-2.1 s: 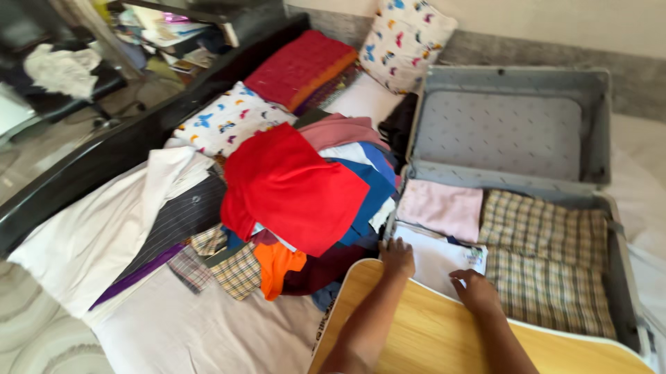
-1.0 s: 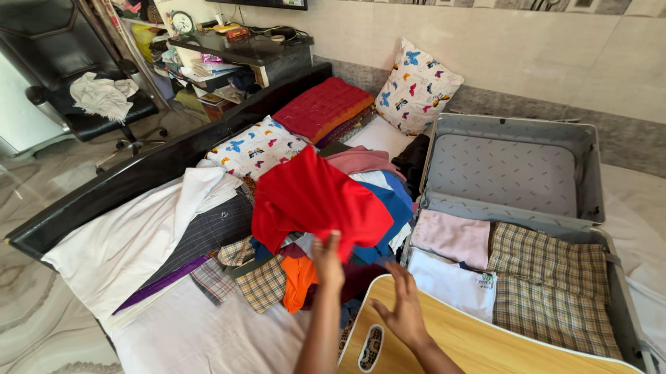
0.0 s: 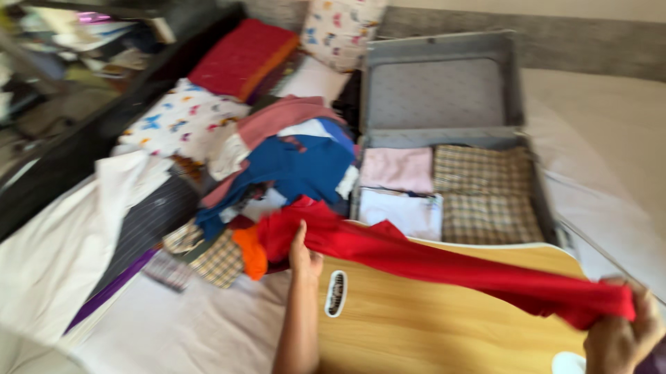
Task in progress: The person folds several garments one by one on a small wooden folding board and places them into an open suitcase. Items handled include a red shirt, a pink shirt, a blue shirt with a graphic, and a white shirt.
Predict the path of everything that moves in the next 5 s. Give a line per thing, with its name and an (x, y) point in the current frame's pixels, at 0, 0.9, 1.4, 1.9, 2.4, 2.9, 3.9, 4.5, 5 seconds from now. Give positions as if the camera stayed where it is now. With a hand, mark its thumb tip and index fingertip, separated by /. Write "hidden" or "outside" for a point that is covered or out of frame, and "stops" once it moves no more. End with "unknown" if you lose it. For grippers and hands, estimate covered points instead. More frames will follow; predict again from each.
red shirt: (437, 265) (482, 284) (492, 291) (505, 296) (486, 294) (487, 302) (464, 301) (524, 229) (450, 216)
left hand: (300, 222)/(306, 219) (370, 300)/(366, 296) (379, 302)/(378, 286) (363, 284)/(366, 262) (337, 253)/(331, 240) (355, 241)/(346, 231) (331, 227)/(336, 215) (351, 187)/(337, 198) (446, 121)/(451, 124)
right hand: (614, 302)/(605, 298) (483, 300)/(468, 290) (463, 324)/(457, 316) (448, 286)/(447, 276) (416, 288)/(419, 279) (432, 295)/(436, 285) (473, 272)/(469, 265) outside (502, 126)/(503, 118)

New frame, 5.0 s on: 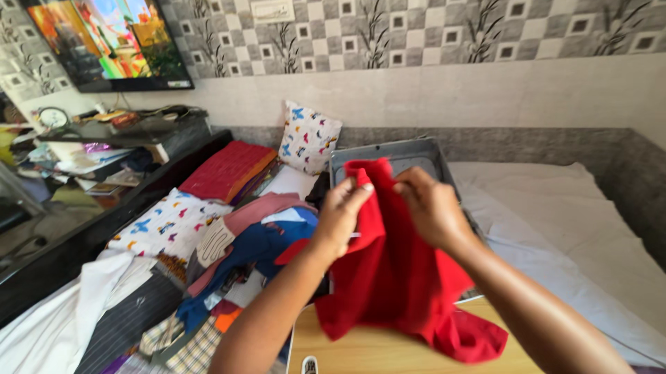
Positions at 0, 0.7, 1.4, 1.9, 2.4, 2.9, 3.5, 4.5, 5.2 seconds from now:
red shirt: (390, 265) (384, 290) (369, 240) (339, 183) (349, 202) (355, 187) (499, 271) (410, 322) (406, 316)
left hand: (366, 188)/(371, 190) (365, 213)/(367, 194) (318, 144)/(299, 142) (340, 68)/(314, 56) (344, 84)/(319, 65) (323, 104)/(299, 97) (344, 177)/(349, 175) outside outside/(358, 364)
right hand: (401, 187)/(401, 182) (378, 209)/(372, 207) (419, 248)/(400, 238) (382, 224)/(404, 205) (390, 249)/(374, 228) (506, 172)/(514, 181) (594, 201)/(608, 204) outside/(356, 354) outside/(376, 362)

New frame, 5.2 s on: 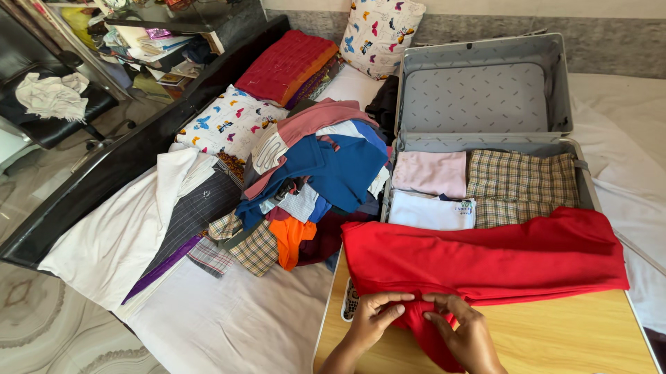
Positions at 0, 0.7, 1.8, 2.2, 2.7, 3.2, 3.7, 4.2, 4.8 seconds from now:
red shirt: (473, 265) (479, 266) (471, 267) (467, 264) (461, 272) (467, 273) (449, 279) (469, 290) (467, 272)
left hand: (404, 309)/(410, 297) (396, 332)/(393, 320) (380, 297)/(367, 266) (378, 320)/(354, 289) (379, 305)/(367, 280) (368, 313)/(358, 277) (358, 312)/(356, 273) (356, 289)/(344, 251) (507, 340)/(525, 315)
right hand: (428, 317)/(429, 298) (433, 365)/(420, 320) (435, 279)/(439, 256) (430, 297)/(434, 268) (422, 327)/(416, 302) (480, 286)/(502, 262) (589, 270)/(613, 260) (653, 334)/outside (649, 303)/outside

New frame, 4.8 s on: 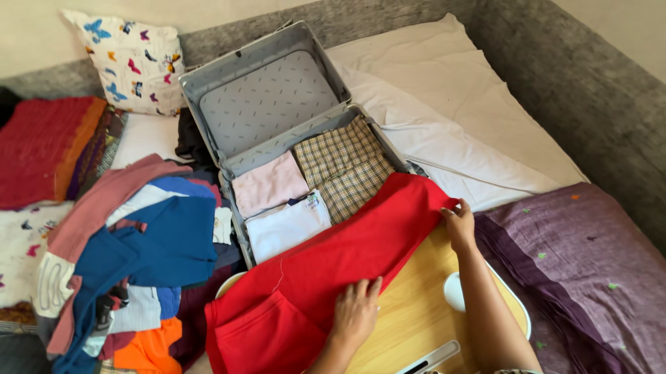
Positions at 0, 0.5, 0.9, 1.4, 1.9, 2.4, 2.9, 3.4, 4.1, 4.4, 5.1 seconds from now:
red shirt: (328, 265) (333, 267) (334, 266) (328, 267) (329, 267) (329, 266) (323, 281) (334, 274) (273, 312) (268, 316) (272, 319)
left hand: (377, 306)/(378, 276) (382, 286)/(384, 277) (383, 288)/(383, 284) (385, 298)/(386, 293) (384, 297)/(385, 292) (383, 301)/(387, 296) (388, 304)/(391, 293) (301, 353)/(280, 329) (228, 357)/(213, 341) (220, 346)/(211, 318) (195, 369)/(198, 358)
right hand: (442, 208)/(458, 193) (433, 220)/(434, 219) (437, 198)/(429, 198) (450, 198)/(449, 201) (446, 186)/(453, 180) (448, 208)/(455, 216) (410, 217)/(436, 208) (441, 189)/(436, 183) (261, 373)/outside (251, 365)/(239, 365) outside

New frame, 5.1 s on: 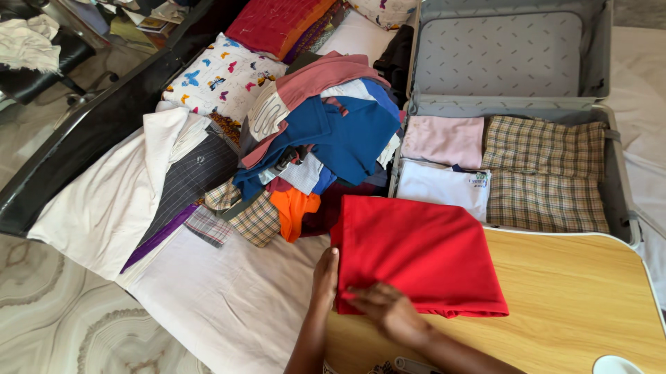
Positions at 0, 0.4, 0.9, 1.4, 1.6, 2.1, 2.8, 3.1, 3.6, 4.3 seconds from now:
red shirt: (414, 257) (408, 257) (408, 260) (422, 267) (424, 270) (410, 270) (402, 264) stops
left hand: (336, 248)/(336, 242) (348, 261)/(336, 232) (354, 259)/(326, 232) (370, 261)/(343, 233) (367, 249)/(344, 240) (344, 244)/(327, 229) (347, 206)/(340, 182) (408, 261)/(399, 226) (396, 270)/(380, 234) (397, 269)/(381, 234)
right hand: (376, 318)/(352, 298) (419, 295)/(410, 276) (472, 298)/(489, 265) (530, 315)/(542, 296) (496, 304)/(506, 289) (468, 306)/(482, 275) (440, 305)/(447, 271) (414, 280)/(421, 246) (452, 224)/(469, 202) (416, 305)/(422, 268)

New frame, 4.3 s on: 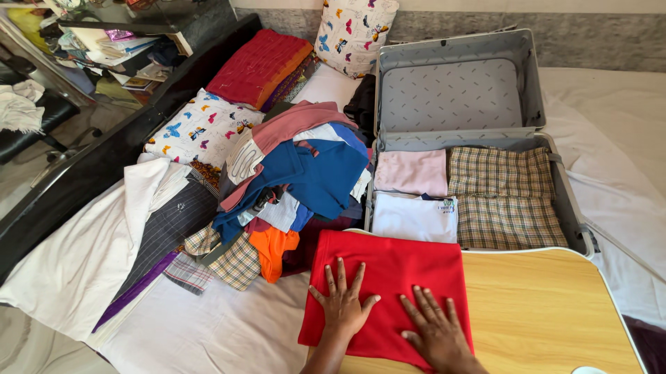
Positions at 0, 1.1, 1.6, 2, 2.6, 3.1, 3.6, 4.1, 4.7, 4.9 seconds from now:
red shirt: (387, 296) (387, 299) (415, 301) (420, 298) (421, 294) (475, 322) (440, 297) (458, 288) (473, 299) (473, 299)
left hand: (380, 298)/(361, 264) (379, 297)/(362, 262) (411, 315)/(391, 271) outside/(441, 312) (423, 312)/(427, 306) (377, 295)/(412, 278) (377, 241)/(387, 239) (378, 299)/(394, 294) (331, 312)/(335, 295) (339, 288)/(339, 267)
right hand: (402, 334)/(403, 294) (449, 319)/(466, 300) (488, 329)/(492, 322) (489, 342)/(494, 317) (496, 316)/(518, 273) (550, 270)/(563, 250) (470, 221)/(471, 209) (520, 304)/(515, 298) (541, 340)/(541, 319) (544, 317)/(549, 296)

